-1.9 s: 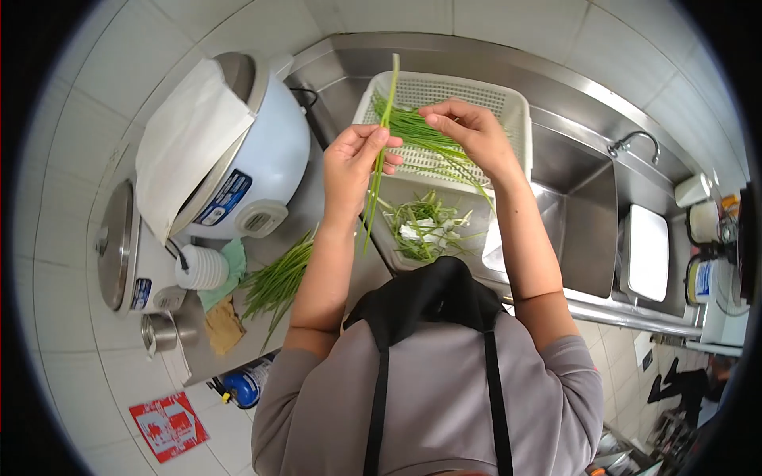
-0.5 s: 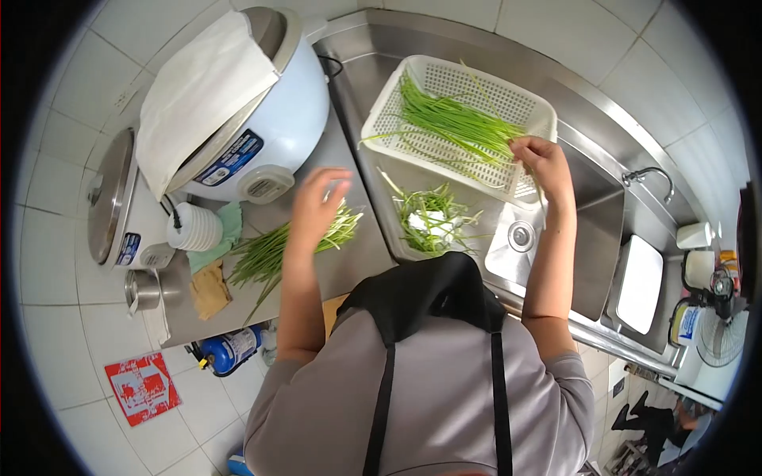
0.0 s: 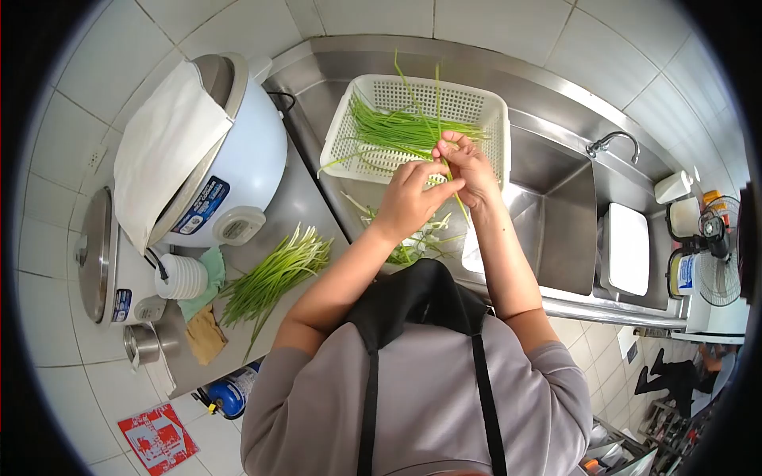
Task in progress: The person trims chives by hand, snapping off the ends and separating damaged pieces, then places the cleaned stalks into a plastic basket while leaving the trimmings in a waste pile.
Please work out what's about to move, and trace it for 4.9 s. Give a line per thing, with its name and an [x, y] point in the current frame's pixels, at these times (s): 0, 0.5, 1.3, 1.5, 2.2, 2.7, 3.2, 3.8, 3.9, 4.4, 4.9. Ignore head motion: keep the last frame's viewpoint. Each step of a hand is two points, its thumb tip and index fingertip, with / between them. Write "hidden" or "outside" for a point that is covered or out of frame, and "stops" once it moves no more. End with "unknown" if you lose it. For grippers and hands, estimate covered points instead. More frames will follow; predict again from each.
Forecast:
green chive stalk: [445, 167] [403, 118] [339, 118] [350, 137] [406, 157] [410, 156] [409, 155] [412, 156] [412, 154] [399, 145] [378, 140]
left hand: [446, 192]/[461, 181] [385, 94]/[388, 90] [293, 84]/[301, 77] [327, 102]/[335, 97] [411, 156]/[388, 121] [410, 153]/[412, 148] [403, 156]/[411, 157] [408, 151]/[414, 151] [408, 151]/[412, 150] [401, 148]/[398, 148] [381, 142]/[383, 145]
right hand: [443, 141]/[442, 132] [437, 151]/[421, 153] [422, 170]/[415, 177] [384, 224]/[393, 222] [408, 146]/[407, 146] [415, 145]/[415, 142] [421, 149]/[424, 152] [416, 145]/[414, 142] [418, 142]/[417, 138] [429, 145]/[430, 143] [493, 117]/[489, 117]

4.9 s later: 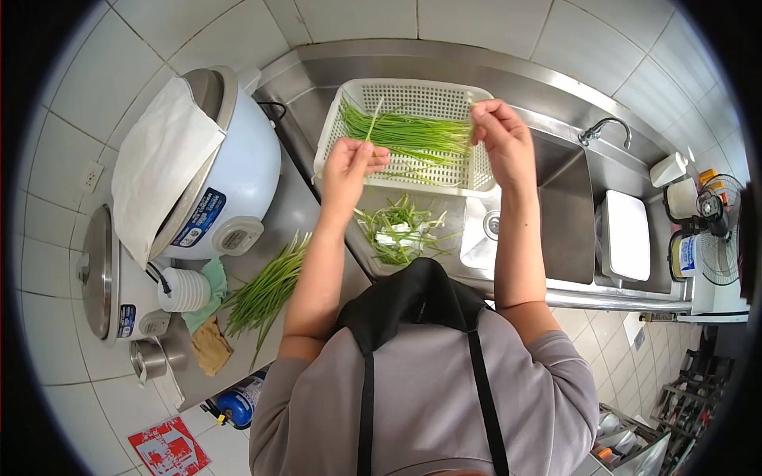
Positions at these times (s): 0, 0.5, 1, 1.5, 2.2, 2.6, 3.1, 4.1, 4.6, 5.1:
green chive stalk: [367, 143] [381, 138] [368, 163] [356, 173] [275, 228] hidden hidden hidden hidden hidden
green chive stalk: hidden hidden hidden hidden hidden hidden hidden [421, 110] [396, 112] [388, 121]
left hand: [370, 144]/[372, 148] [382, 140]/[380, 148] [360, 143]/[375, 151] [350, 152]/[366, 160] [271, 231]/[272, 232] [302, 289]/[272, 262] [294, 270]/[267, 246] [421, 118]/[417, 116] [399, 114]/[402, 114] [391, 114]/[386, 114]
right hand: [477, 111]/[474, 111] [432, 139]/[426, 119] [420, 126]/[422, 128] [371, 157]/[370, 151] [377, 151]/[376, 139] [426, 129]/[428, 126] [460, 160]/[459, 156] [426, 103]/[429, 105] [455, 85]/[451, 94] [399, 140]/[398, 134]

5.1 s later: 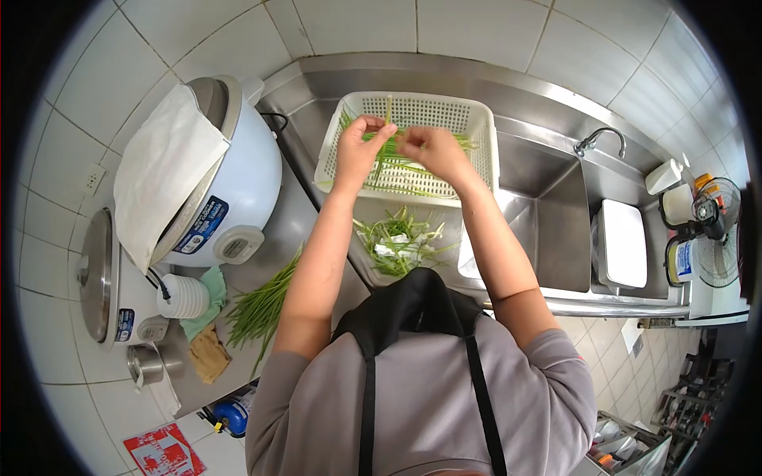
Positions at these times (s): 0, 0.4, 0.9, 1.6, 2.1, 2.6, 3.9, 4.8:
green chive stalk: [388, 134] [393, 131] [383, 126] [388, 125] [386, 123] [343, 115] [312, 127] [394, 147]
left hand: [391, 127]/[386, 127] [399, 134]/[395, 133] [389, 126]/[382, 125] [418, 136]/[413, 138] [423, 119]/[424, 122] [360, 76]/[364, 83] [292, 68]/[298, 90] [393, 152]/[404, 153]
right hand: [399, 152]/[398, 147] [409, 123]/[411, 120] [485, 88]/[484, 88] [455, 118]/[455, 105] [442, 108]/[433, 112] [401, 153]/[397, 160] [392, 198]/[389, 204] [397, 142]/[400, 141]

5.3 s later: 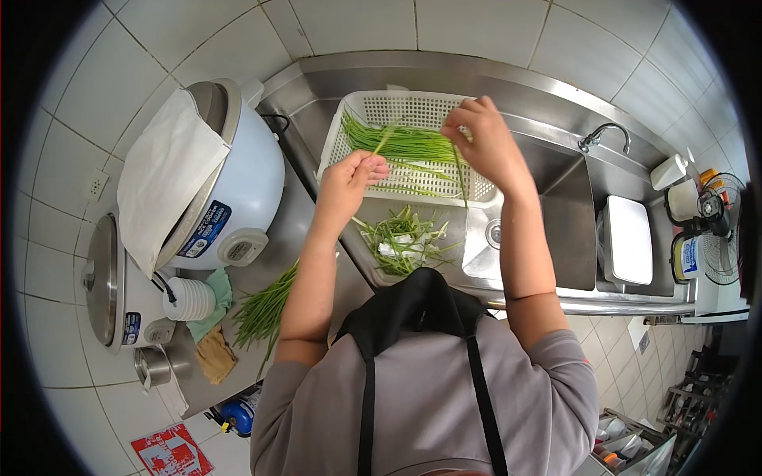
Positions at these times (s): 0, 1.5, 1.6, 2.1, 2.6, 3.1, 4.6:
green chive stalk: [375, 155] [387, 177] [385, 181] [354, 205] [361, 218] [366, 215] [342, 217]
left hand: [371, 156]/[381, 162] [385, 167]/[386, 188] [381, 174]/[380, 196] [348, 201]/[352, 221] [355, 218]/[360, 236] [360, 217]/[367, 236] [333, 225]/[342, 238]
right hand: [448, 130]/[453, 126] [415, 139]/[417, 144] [430, 130]/[432, 133] [418, 230]/[418, 226] [394, 205]/[388, 182] [419, 168]/[415, 168] [420, 197]/[427, 205]

